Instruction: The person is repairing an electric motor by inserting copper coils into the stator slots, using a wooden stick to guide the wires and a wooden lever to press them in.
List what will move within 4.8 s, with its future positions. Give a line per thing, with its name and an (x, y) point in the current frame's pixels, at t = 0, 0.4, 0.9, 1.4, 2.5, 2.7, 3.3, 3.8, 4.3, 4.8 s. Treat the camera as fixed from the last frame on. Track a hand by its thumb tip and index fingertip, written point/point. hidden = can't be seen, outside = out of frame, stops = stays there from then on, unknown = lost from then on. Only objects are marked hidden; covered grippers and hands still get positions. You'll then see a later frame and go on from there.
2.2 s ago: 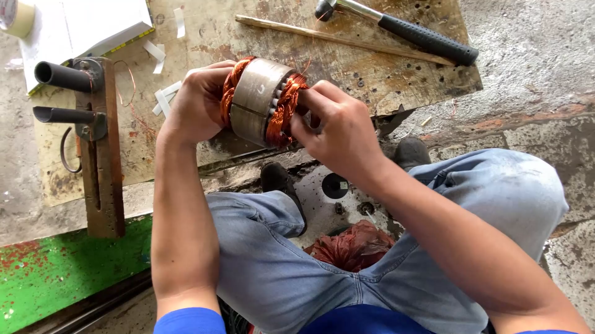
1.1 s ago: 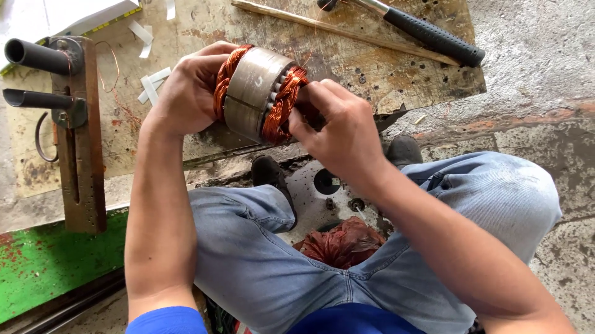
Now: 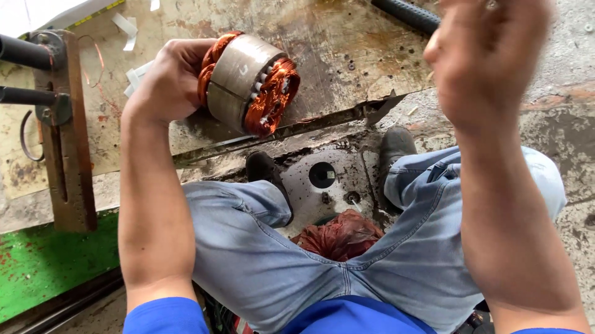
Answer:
long wooden stick: (406, 65) (472, 121) (412, 183) (398, 165) (407, 174) (402, 169) (406, 174) (442, 201) (383, 181) (390, 206)
left hand: (241, 94)/(250, 56) (236, 92)/(250, 45) (233, 96)/(244, 44) (240, 91)/(245, 41) (237, 95)/(251, 45) (239, 95)/(252, 47) (240, 90)/(246, 54) (243, 86)/(248, 55) (234, 86)/(243, 50) (233, 87)/(243, 68)
right hand: outside (368, 120)/(362, 109) (318, 128)/(304, 105) (305, 116)/(290, 97) (307, 118)/(295, 104) (300, 114)/(289, 99) (302, 117)/(290, 99) (335, 130)/(320, 117) (299, 120)/(289, 103) (317, 137)/(302, 119)

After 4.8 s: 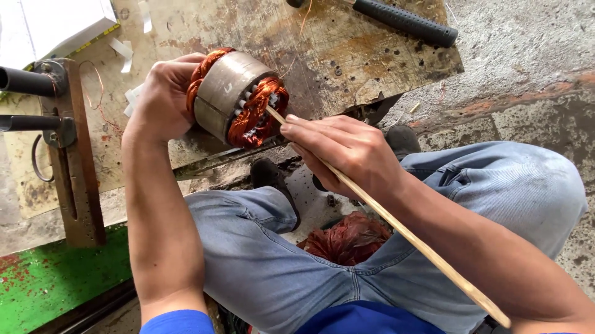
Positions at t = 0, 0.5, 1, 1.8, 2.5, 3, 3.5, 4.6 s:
long wooden stick: (379, 210) (429, 206) (378, 206) (383, 216) (360, 198) (379, 222) (420, 99) (379, 14)
left hand: (223, 100)/(231, 82) (226, 102)/(233, 81) (230, 99)/(233, 81) (228, 96)/(235, 66) (228, 99)/(236, 69) (229, 97)/(236, 75) (228, 101)/(232, 80) (229, 106)/(233, 84)
right hand: (302, 146)/(285, 129) (311, 145)/(299, 135) (286, 141)/(273, 127) (289, 142)/(278, 129) (277, 134)/(265, 118) (300, 150)/(286, 136) (385, 86)/(366, 93) (281, 119)/(273, 121)

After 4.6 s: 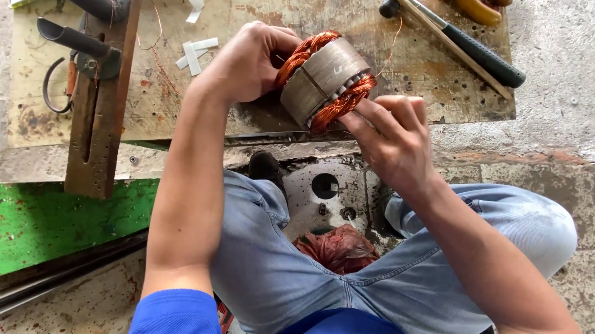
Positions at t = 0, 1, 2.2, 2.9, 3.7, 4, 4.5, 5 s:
motor stator with copper coils: (325, 82) (334, 81) (323, 79) (331, 81) (325, 81) (325, 81) (334, 67) (347, 68)
left hand: (307, 87)/(319, 67) (307, 82)/(326, 59) (287, 68)/(301, 62) (296, 80)/(305, 72) (204, 14)/outside (237, 45)/(218, 21) (217, 37)/(215, 31) outside
right hand: (350, 114)/(346, 114) (342, 152)/(351, 147) (369, 145)/(368, 110) (377, 144)/(366, 107) (392, 112)/(411, 75) (333, 105)/(339, 40) (351, 47)/(361, 22) (407, 89)/(440, 19)

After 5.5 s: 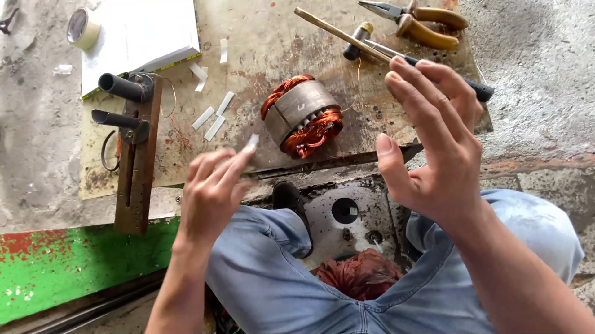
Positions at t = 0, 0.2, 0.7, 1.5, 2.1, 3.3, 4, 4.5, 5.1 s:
white insulation paper strip: (252, 144) (271, 172) (339, 173) (327, 189) (321, 188) (330, 197) (333, 196) (321, 200) (335, 149)
left hand: (253, 182)/(247, 149) (259, 183)/(241, 160) (322, 178)/(317, 151) (334, 206)/(321, 186) (321, 206)/(310, 195) (331, 212)/(322, 196) (332, 225)/(326, 201) (324, 220)/(317, 197) (240, 138)/(244, 113)
right hand: (385, 133)/(393, 85) (359, 154)/(359, 130) (341, 180)/(342, 155) (336, 190)/(334, 182) (324, 195)/(329, 191) (333, 199)/(338, 187) (335, 215)/(333, 204) (327, 205)/(326, 191) (343, 158)/(343, 147)

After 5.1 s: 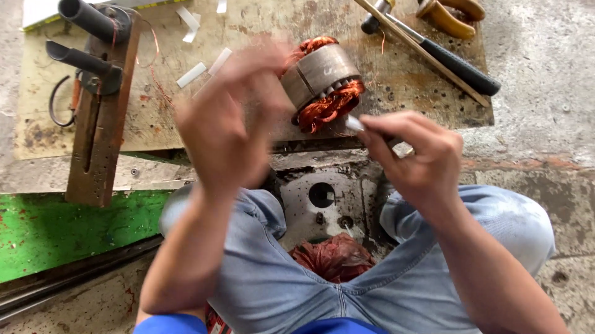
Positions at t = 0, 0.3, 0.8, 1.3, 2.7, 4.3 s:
white insulation paper strip: (357, 125) (350, 115) (350, 120) (348, 119) (344, 121) hidden
left hand: (278, 93)/(278, 65) (310, 48)/(324, 55) (312, 49)/(291, 89) (310, 48)/(288, 89) (312, 50)/(287, 90) (315, 46)/(297, 94)
right hand: (365, 135)/(365, 124) (352, 120)/(355, 109) (341, 115)/(347, 116) (340, 117)/(346, 115) (346, 123)/(345, 110) (328, 118)/(326, 115)

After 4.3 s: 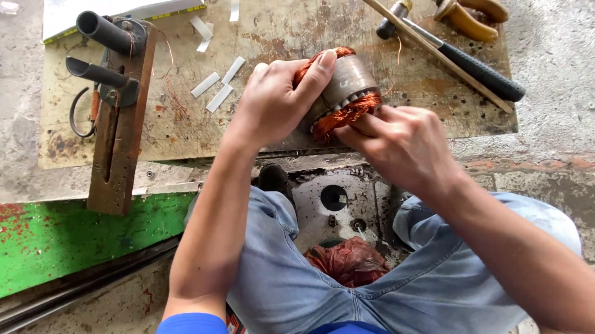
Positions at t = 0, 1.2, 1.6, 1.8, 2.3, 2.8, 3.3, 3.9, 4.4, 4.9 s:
motor stator with copper coils: (341, 93) (340, 93) (333, 93) (334, 92) (337, 95) (329, 99) (336, 93) (341, 96) stops
black-handled mallet: (452, 55) hidden (383, 187) (370, 180) (388, 182) (473, 51) (464, 45) stops
left hand: (332, 61)/(312, 107) (307, 79)/(287, 102) (306, 78)/(292, 104) (309, 76)/(293, 103) (311, 75)/(298, 102) (324, 87)/(355, 42) (339, 86)/(347, 52) (369, 91)/(293, 27) (350, 59)/(354, 58) (350, 62)/(343, 87)

